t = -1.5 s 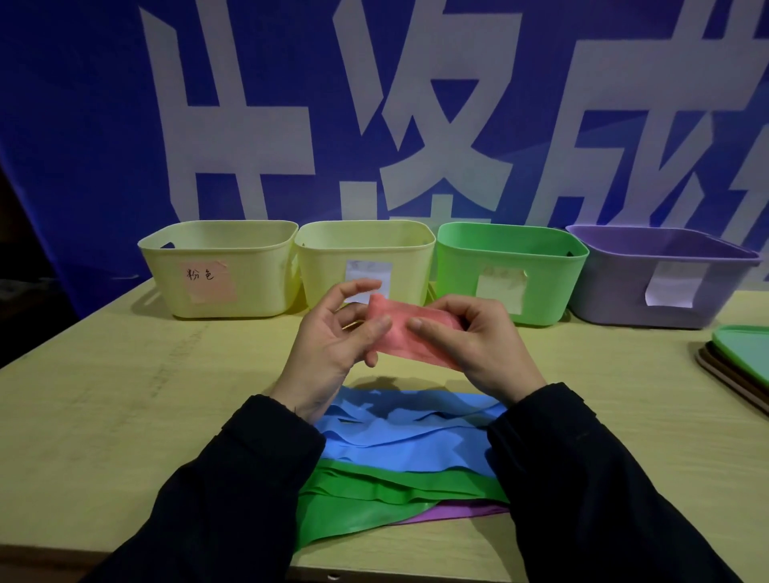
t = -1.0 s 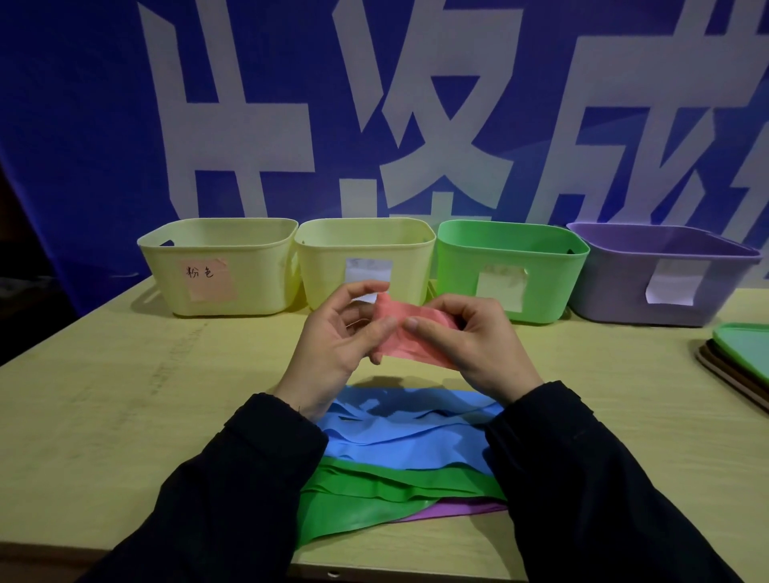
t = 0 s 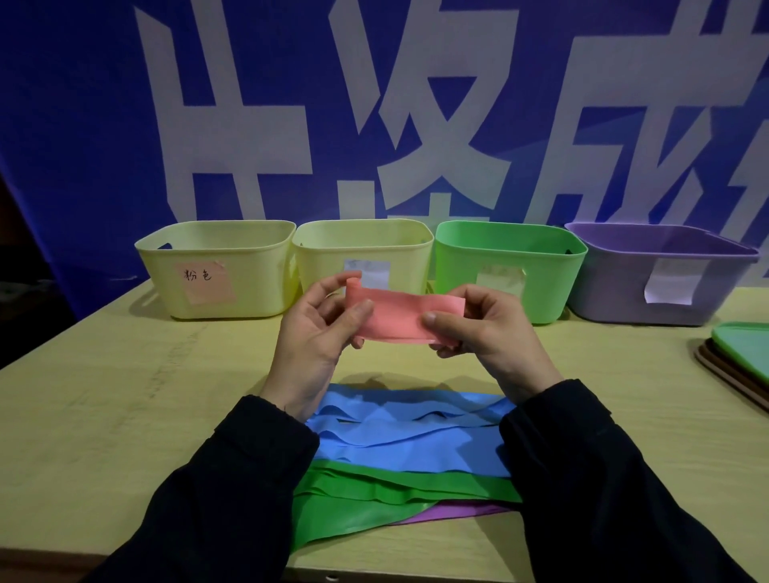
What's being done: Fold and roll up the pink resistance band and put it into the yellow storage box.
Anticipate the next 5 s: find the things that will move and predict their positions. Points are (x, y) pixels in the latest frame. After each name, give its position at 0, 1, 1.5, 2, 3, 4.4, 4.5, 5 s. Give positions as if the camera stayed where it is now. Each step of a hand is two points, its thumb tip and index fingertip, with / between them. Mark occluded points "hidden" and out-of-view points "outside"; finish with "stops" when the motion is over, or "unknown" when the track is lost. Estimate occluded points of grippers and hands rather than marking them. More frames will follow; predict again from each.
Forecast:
left hand: (368, 306)/(362, 281) (369, 306)/(358, 297) (368, 306)/(366, 292) (379, 317)/(374, 294) (384, 317)/(387, 301) (380, 316)/(381, 288) (381, 314)/(386, 297) (390, 318)/(390, 297)
right hand: (424, 321)/(434, 317) (443, 297)/(433, 296) (435, 299)/(431, 303) (435, 301)/(429, 308) (412, 315)/(410, 321) (411, 315)/(411, 313) (411, 312)/(412, 311) (404, 324)/(401, 313)

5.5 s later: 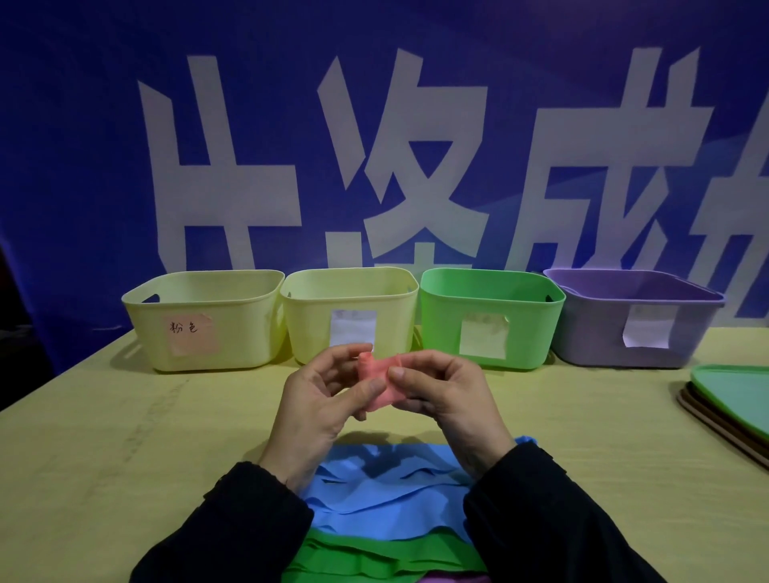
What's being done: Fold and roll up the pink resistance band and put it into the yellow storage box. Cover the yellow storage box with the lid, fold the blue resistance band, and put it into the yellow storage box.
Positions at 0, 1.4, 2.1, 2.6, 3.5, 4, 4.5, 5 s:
pink resistance band: (380, 379) (375, 381) (282, 324) (218, 285) hidden hidden hidden hidden
left hand: (387, 386)/(373, 355) (384, 382)/(377, 371) (275, 329)/(277, 323) (222, 284)/(214, 273) (247, 294)/(250, 294) (457, 304)/(458, 308) (741, 399)/(733, 400) (749, 442)/(746, 446)
right hand: (391, 374)/(389, 365) (388, 372)/(395, 377) (278, 326)/(294, 318) (230, 284)/(231, 284) (271, 305)/(267, 308) (469, 311)/(462, 316) (752, 402)/(745, 416) outside

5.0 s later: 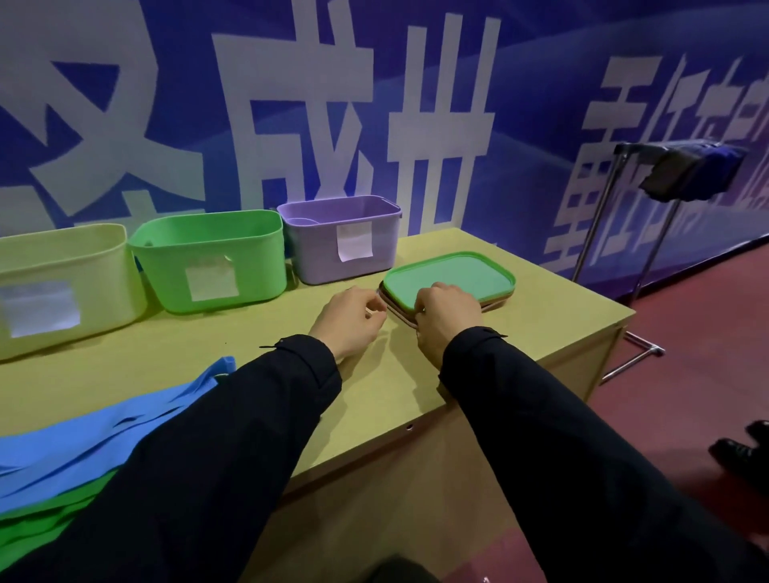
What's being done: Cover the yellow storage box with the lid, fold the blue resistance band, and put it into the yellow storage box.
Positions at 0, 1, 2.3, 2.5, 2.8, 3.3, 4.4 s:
brown lid: (454, 301) (436, 303) (98, 267) outside outside outside outside
green lid: (449, 278) (440, 274) (312, 315) stops
left hand: (383, 310)/(386, 313) (388, 331)/(401, 304) outside outside outside outside outside
right hand: (427, 310)/(421, 308) (403, 286)/(409, 292) (111, 284)/(115, 279) outside outside outside outside

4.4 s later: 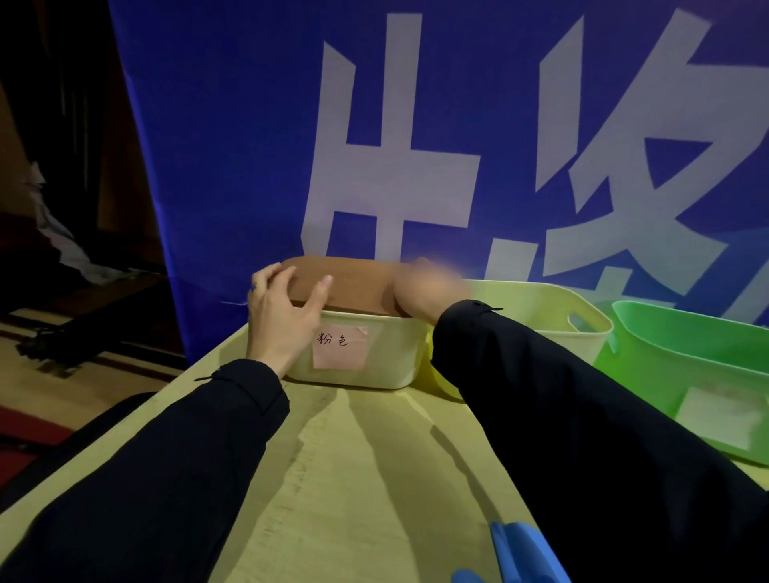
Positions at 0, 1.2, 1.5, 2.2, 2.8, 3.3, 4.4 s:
blue resistance band: (524, 553) (524, 553) (524, 553) (524, 553) (524, 553) (524, 553) (612, 413)
left hand: (326, 279)/(296, 269) (317, 309)/(302, 280) (311, 312)/(296, 283) (305, 286)/(305, 281) (356, 318)/(359, 317) (570, 501)/(548, 514) outside
right hand: (399, 277)/(411, 279) (400, 275)/(412, 279) (392, 279)/(408, 282) (345, 287)/(352, 278) (403, 307)/(399, 315) (594, 460)/(583, 470) outside/(739, 373)

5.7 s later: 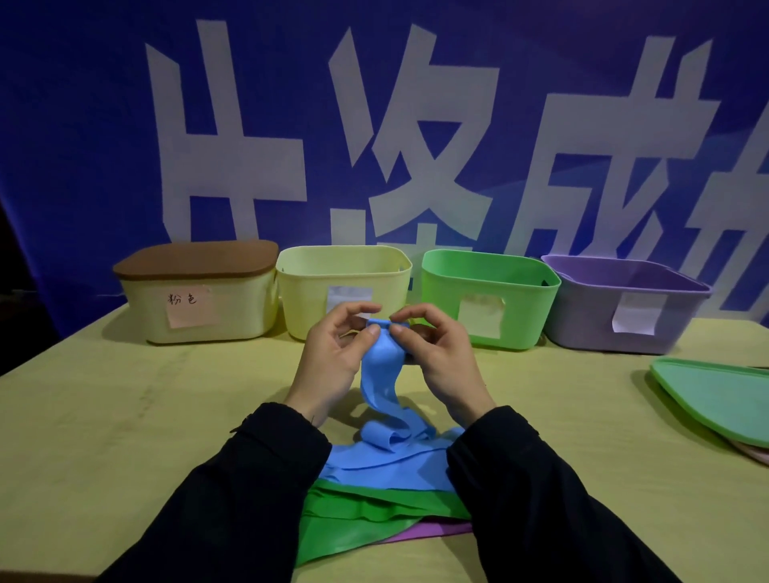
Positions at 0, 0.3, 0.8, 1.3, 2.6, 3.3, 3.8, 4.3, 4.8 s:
blue resistance band: (382, 375) (383, 373) (381, 375) (384, 373) (394, 353) (400, 366) (403, 346) stops
left hand: (375, 329)/(382, 315) (375, 328)/(381, 322) (375, 334)/(378, 329) (379, 333)/(382, 323) (373, 317)/(366, 317) (376, 327)/(375, 311) (382, 329)/(379, 314) (391, 335)/(387, 321) (386, 328)/(381, 304)
right hand: (392, 328)/(392, 324) (390, 329)/(391, 322) (387, 330)/(388, 327) (391, 329)/(386, 323) (403, 320)/(406, 310) (384, 329)/(372, 310) (394, 333)/(406, 329) (392, 326)/(400, 335) (394, 327)/(401, 333)

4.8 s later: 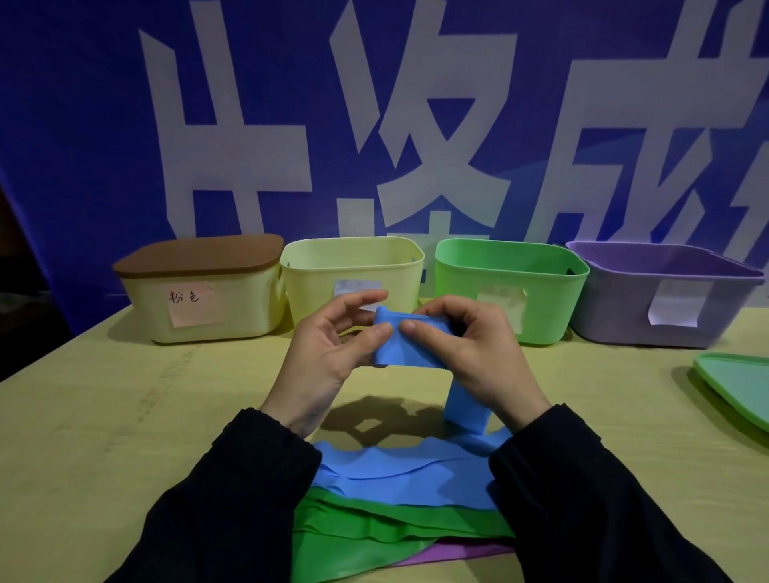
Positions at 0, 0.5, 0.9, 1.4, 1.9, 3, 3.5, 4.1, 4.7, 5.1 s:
left hand: (394, 325)/(389, 298) (391, 330)/(389, 313) (386, 322)/(390, 318) (379, 320)/(382, 308) (381, 323)/(383, 305) (381, 321)/(385, 309) (381, 322)/(382, 310) (372, 316)/(383, 294) (376, 316)/(384, 291) (381, 320)/(381, 309)
right hand: (403, 323)/(411, 330) (407, 324)/(413, 335) (411, 326)/(409, 340) (410, 325)/(420, 341) (410, 326)/(422, 341) (432, 322)/(445, 342) stops

